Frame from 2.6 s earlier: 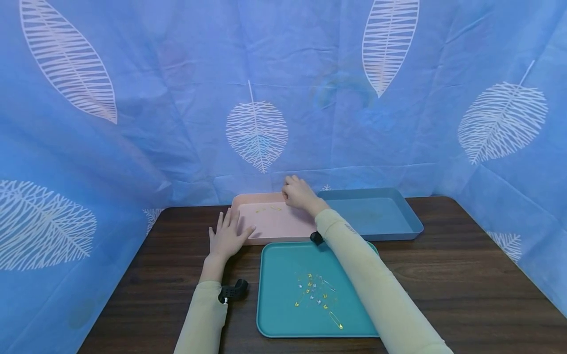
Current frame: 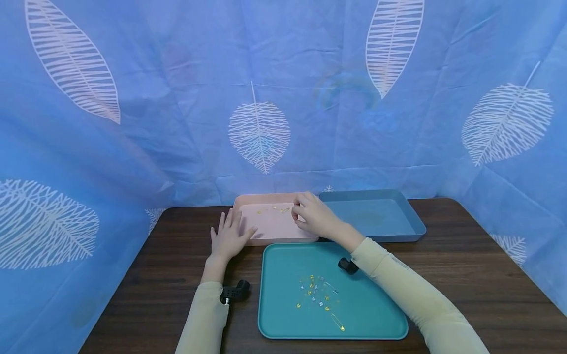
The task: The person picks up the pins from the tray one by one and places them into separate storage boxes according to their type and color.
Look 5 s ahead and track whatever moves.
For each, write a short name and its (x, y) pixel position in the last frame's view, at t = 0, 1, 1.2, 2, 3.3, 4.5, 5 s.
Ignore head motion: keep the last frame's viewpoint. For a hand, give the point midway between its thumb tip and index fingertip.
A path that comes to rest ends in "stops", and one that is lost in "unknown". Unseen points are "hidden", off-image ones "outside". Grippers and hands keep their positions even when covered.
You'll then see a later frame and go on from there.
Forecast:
gold pin: (308, 275) (308, 275) (308, 275) (306, 274) (300, 247) (297, 222) (295, 215)
right hand: (303, 219) (312, 268) (314, 274) (320, 274) (315, 249) (311, 223) (310, 213)

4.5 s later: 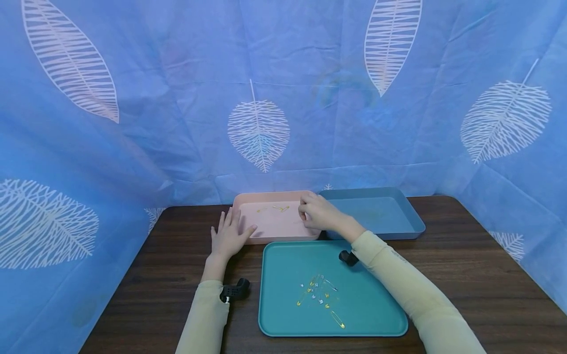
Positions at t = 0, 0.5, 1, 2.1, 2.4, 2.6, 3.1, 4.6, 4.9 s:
gold pin: (297, 220) (295, 213) (294, 209) (290, 205) stops
right hand: (311, 221) (309, 212) (308, 205) (307, 197) (307, 196) (307, 196) (308, 197) (323, 237) (325, 251)

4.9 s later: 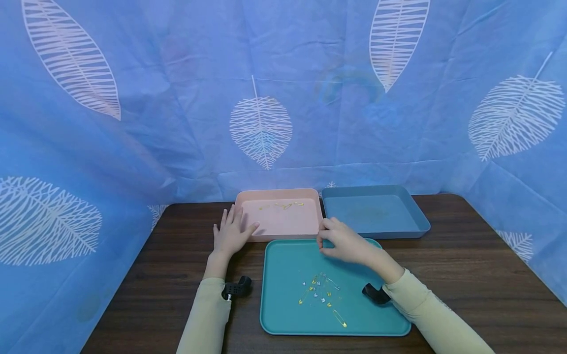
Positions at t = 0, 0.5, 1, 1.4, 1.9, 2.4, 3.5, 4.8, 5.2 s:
gold pin: (316, 279) (316, 279) (316, 279) (315, 278) (316, 277) (317, 270) (309, 249) (296, 219) (295, 213)
right hand: (327, 250) (328, 267) (326, 277) (327, 278) (330, 274) (328, 267) (321, 247) (308, 217) (308, 213)

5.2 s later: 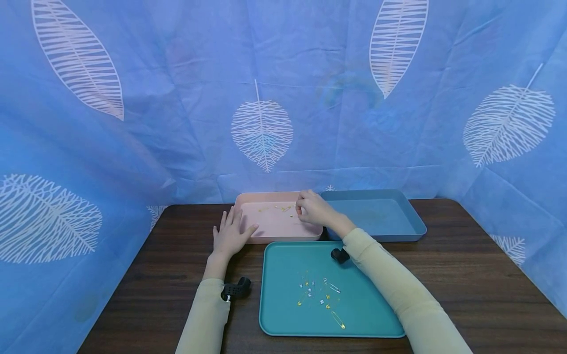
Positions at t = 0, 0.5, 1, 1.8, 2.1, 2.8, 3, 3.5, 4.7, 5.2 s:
right hand: (307, 215) (306, 211) (306, 209) (308, 208) (310, 209) (314, 220) (315, 226) (315, 242) (313, 275) (318, 274)

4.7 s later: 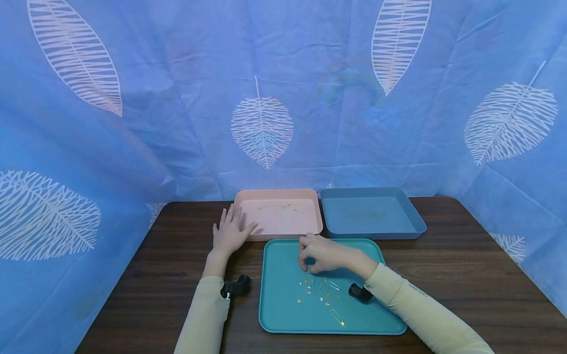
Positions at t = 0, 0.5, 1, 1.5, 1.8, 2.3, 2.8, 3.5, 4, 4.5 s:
gold pin: (307, 276) (306, 273) (308, 269) (312, 269) (313, 265) (307, 258) (305, 255) (301, 245) (297, 233) (292, 224)
silver pin: (312, 281) (312, 281) (312, 281) (309, 280) (307, 277) (304, 266) (295, 265) stops
right hand: (313, 273) (318, 272) (323, 266) (327, 266) (330, 263) (322, 255) (319, 250) (314, 241) (310, 229) (306, 222)

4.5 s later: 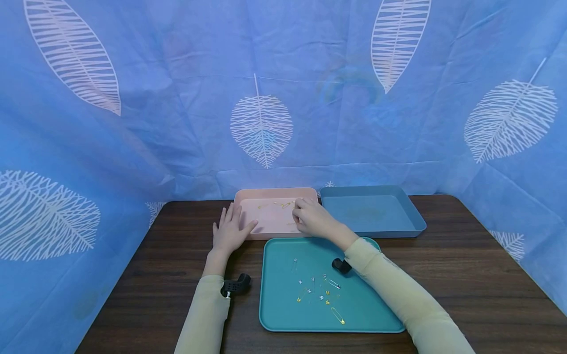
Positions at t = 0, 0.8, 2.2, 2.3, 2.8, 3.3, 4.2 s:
gold pin: (292, 223) (280, 217) stops
right hand: (306, 221) (292, 212) (289, 210) (289, 211) (295, 219) (303, 228) (316, 262)

